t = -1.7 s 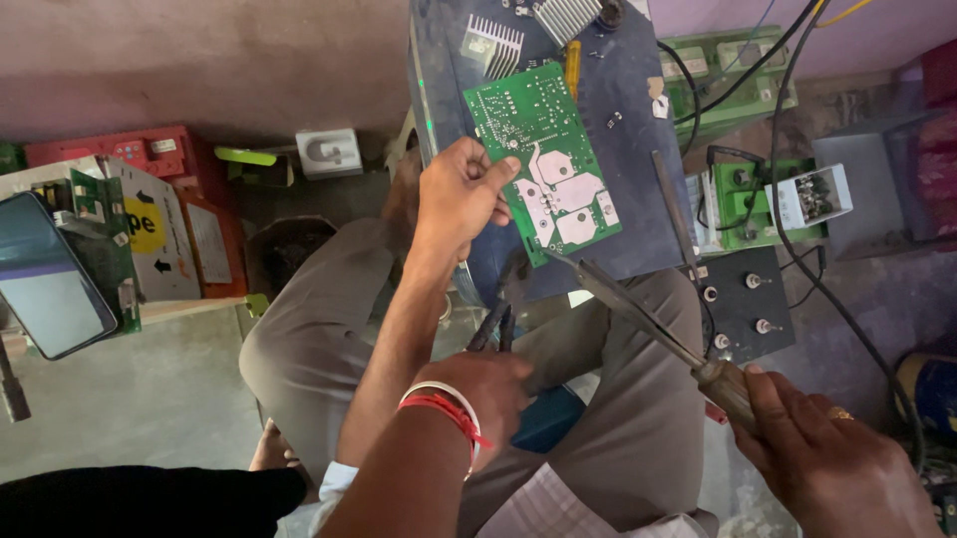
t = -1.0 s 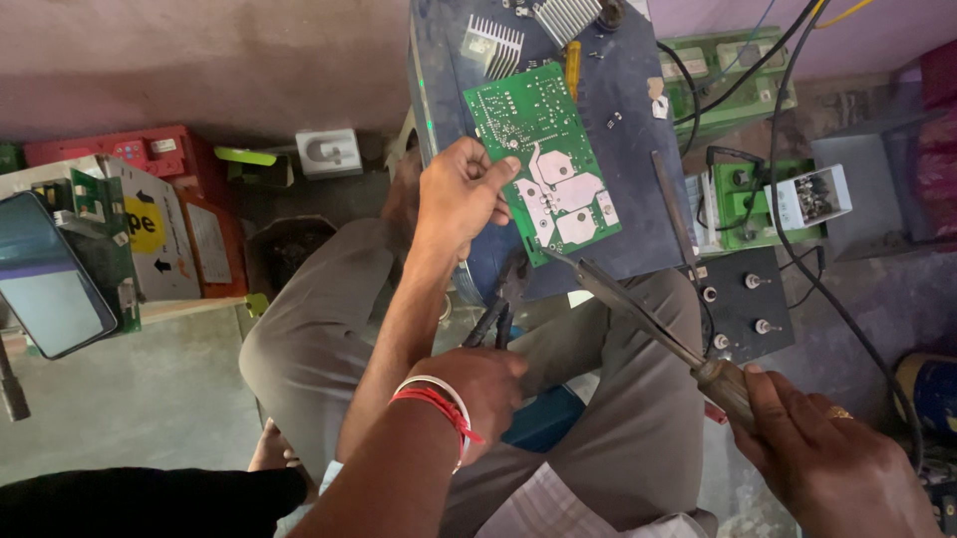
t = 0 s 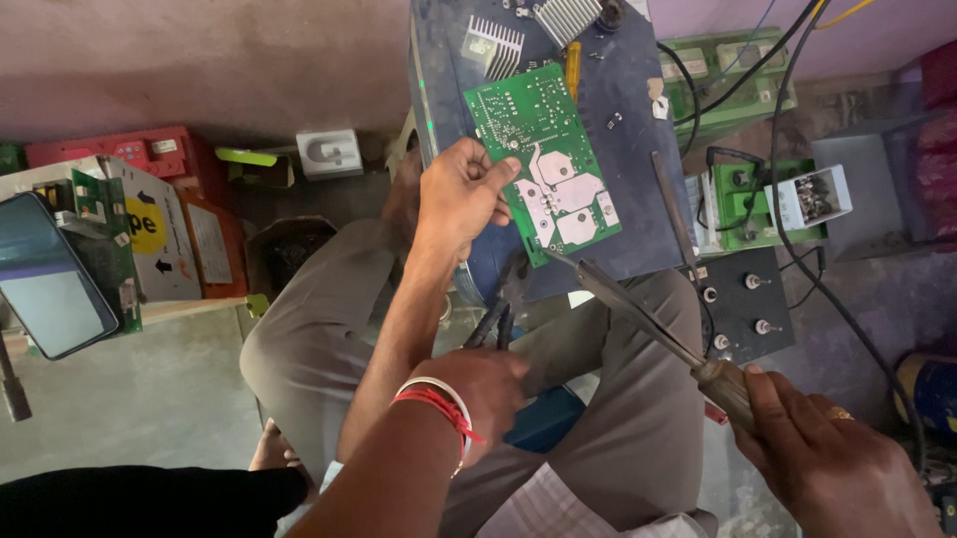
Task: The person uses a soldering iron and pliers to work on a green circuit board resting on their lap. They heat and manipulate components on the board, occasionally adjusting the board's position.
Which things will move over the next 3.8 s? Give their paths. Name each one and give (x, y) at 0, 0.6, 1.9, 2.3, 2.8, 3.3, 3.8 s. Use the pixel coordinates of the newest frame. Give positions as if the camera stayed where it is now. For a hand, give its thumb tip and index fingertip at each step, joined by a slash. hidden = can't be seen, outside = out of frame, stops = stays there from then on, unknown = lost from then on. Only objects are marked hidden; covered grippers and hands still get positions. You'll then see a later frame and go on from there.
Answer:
soldering iron: (676, 348) (706, 341) (699, 345) (705, 341) (721, 328) (727, 327) (735, 323)
dark-handled pliers: (501, 305) (504, 306) (520, 300) (510, 301) (512, 307) (533, 305) (533, 304)
left hand: (515, 161)/(501, 173) (516, 161)/(502, 173) (531, 177)/(511, 180) (533, 183)/(519, 183) (532, 181)/(516, 186) stops
right hand: (747, 436)/(759, 373) (769, 430)/(780, 373) (765, 424)/(773, 356) (765, 417)/(785, 352) (779, 403)/(788, 334) (790, 407)/(795, 354) (794, 396)/(806, 339)

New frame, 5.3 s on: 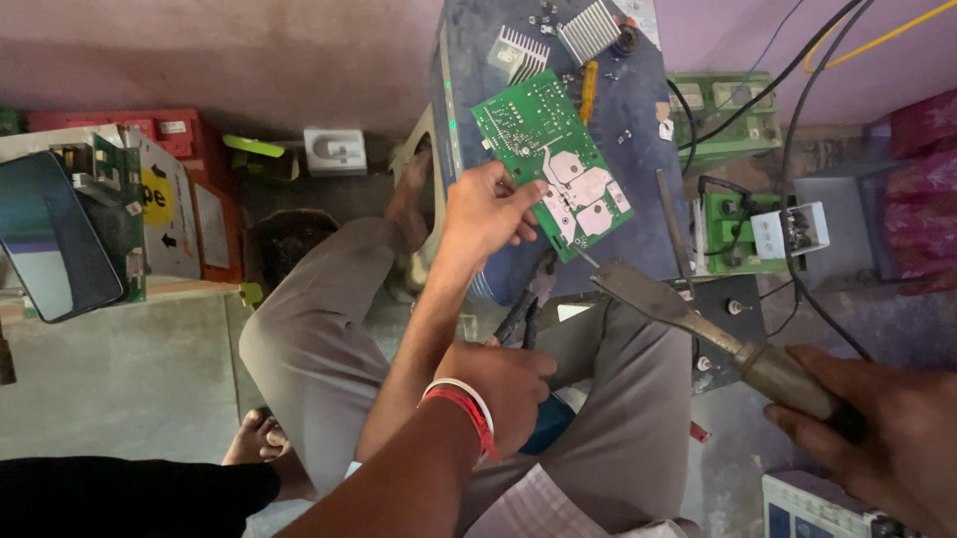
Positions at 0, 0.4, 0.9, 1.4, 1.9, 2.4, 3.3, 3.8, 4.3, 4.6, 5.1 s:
left hand: (544, 186)/(532, 194) (546, 186)/(532, 194) (547, 184)/(535, 193) (529, 162)/(531, 192) stops
right hand: (770, 411)/(775, 358) (771, 412)/(771, 361) (772, 414)/(768, 363) (776, 404)/(788, 339) (783, 411)/(784, 344) (773, 417)/(775, 366) (770, 430)/(771, 356) (769, 430)/(771, 360) (769, 431)/(770, 368) (770, 435)/(770, 369) (766, 432)/(764, 383)

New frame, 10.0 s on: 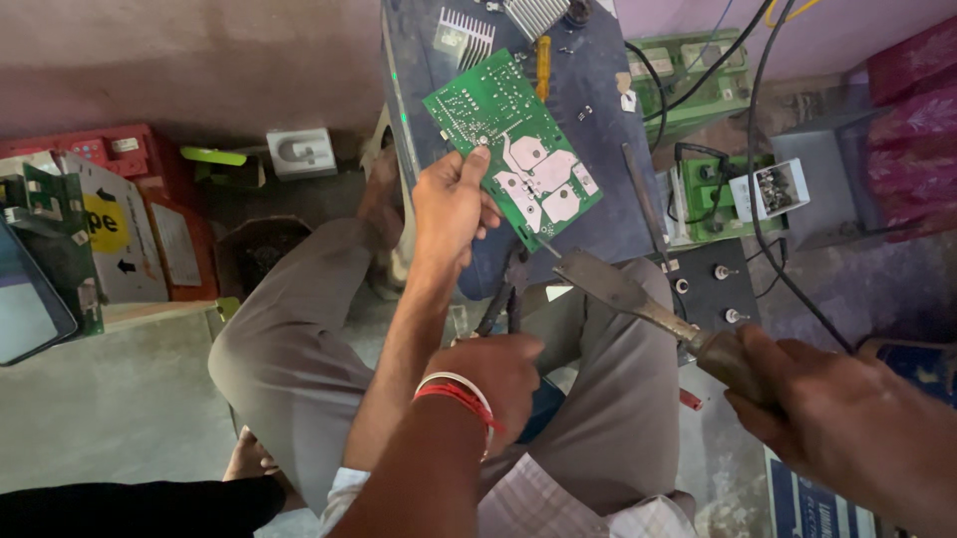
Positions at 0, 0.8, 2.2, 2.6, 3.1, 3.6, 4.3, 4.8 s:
soldering iron: (676, 326) (848, 291) (615, 366) (629, 370) (612, 365) (604, 355) (597, 354) (594, 353)
left hand: (482, 148)/(494, 176) (483, 150)/(490, 179) (482, 159)/(492, 195) stops
right hand: (739, 407)/(742, 331) (827, 399)/(862, 356) (650, 439)/(667, 391) (647, 426)/(680, 397) (637, 436)/(663, 394) (627, 419)/(650, 373) (618, 413)/(640, 370) (617, 413)/(639, 371)

